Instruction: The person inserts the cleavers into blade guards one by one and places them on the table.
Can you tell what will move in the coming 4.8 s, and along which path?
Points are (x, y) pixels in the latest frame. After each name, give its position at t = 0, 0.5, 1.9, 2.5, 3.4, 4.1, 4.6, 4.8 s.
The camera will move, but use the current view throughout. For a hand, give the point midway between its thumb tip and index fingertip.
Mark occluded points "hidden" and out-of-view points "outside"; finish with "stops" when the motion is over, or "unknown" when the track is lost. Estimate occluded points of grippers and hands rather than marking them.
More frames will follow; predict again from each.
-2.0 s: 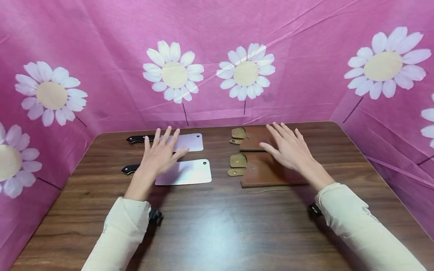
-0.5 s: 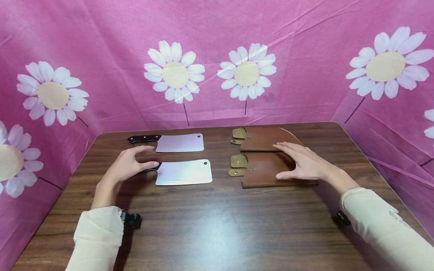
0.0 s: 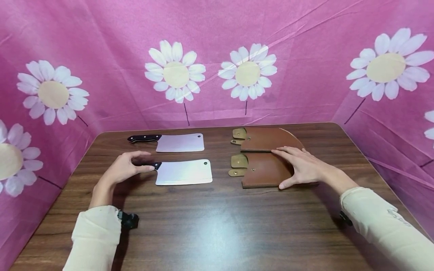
steel cleaver with black handle: (175, 172) (176, 172) (176, 170) (184, 163) (188, 155) (190, 157) stops
rectangular brown leather blade guard: (271, 170) (272, 170) (271, 158) (268, 155) (262, 155) (259, 156) stops
left hand: (154, 162) (152, 167) (151, 168) (155, 160) (160, 152) (162, 151) stops
right hand: (280, 169) (281, 170) (284, 160) (280, 155) (274, 156) (271, 157) stops

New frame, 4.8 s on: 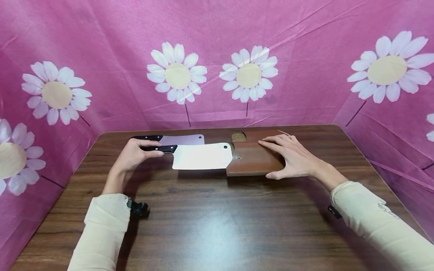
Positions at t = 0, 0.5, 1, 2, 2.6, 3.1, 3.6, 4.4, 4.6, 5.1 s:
steel cleaver with black handle: (193, 156) (196, 155) (199, 155) (207, 155) (207, 155) (206, 153) (205, 151) stops
rectangular brown leather blade guard: (257, 159) (254, 157) (248, 156) (240, 157) (238, 158) (235, 159) (233, 159) stops
left hand: (165, 150) (168, 150) (172, 151) (186, 150) (187, 150) (191, 150) (194, 150) (198, 150) stops
right hand: (269, 159) (265, 158) (259, 157) (251, 158) (249, 159) (245, 159) (243, 160) (240, 161) stops

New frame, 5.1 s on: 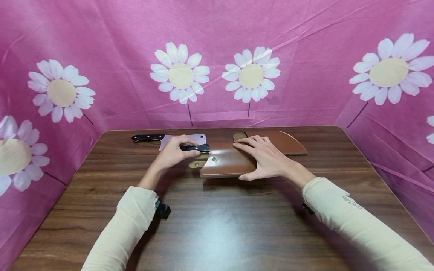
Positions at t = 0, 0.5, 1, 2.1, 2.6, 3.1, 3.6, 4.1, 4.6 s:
steel cleaver with black handle: (205, 149) (204, 154) (203, 161) stops
steel cleaver with black handle: (195, 139) (195, 139) (195, 139) (195, 139) (195, 139) (195, 139) (177, 141) stops
rectangular brown leather blade guard: (232, 160) (231, 167) (229, 173) stops
curved brown leather blade guard: (278, 141) (278, 141) (278, 141) (278, 141) (278, 141) (278, 141) (278, 141) (263, 141) (265, 138)
left hand: (203, 150) (202, 157) (201, 164) (193, 154) (175, 138) (161, 134) (158, 137) stops
right hand: (241, 162) (238, 169) (236, 175) (245, 160) (257, 137) (268, 137) (274, 145) (275, 146) (276, 141)

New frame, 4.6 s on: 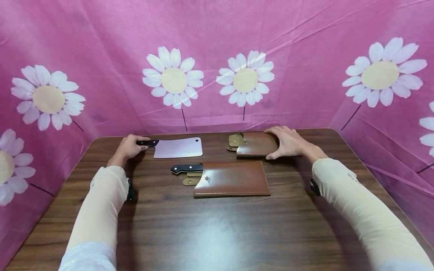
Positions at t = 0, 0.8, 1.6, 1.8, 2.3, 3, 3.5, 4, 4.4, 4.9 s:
steel cleaver with black handle: (171, 148) (177, 144) (184, 140) (187, 141) (192, 142) (198, 144) (203, 145) (206, 145) (207, 145) (210, 145)
curved brown leather blade guard: (262, 145) (265, 140) (263, 138) (263, 139) (259, 143) (252, 146) (249, 146) (247, 147) (245, 147) (242, 147)
left hand: (150, 144) (152, 141) (156, 138) (158, 139) (162, 140) (170, 140) (175, 139) (179, 139) (182, 139) (187, 139)
right hand: (271, 145) (273, 141) (271, 139) (270, 140) (266, 144) (259, 147) (255, 147) (253, 147) (252, 147) (249, 147)

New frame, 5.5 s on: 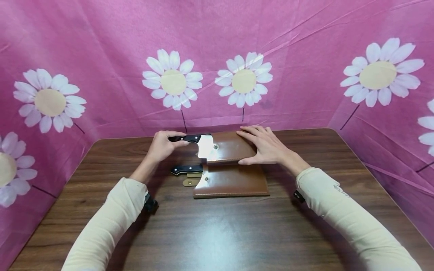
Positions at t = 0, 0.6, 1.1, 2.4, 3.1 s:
curved brown leather blade guard: (235, 147) (229, 147) (229, 147) (223, 146) (222, 148)
right hand: (243, 147) (237, 148) (237, 148) (229, 146) (227, 148)

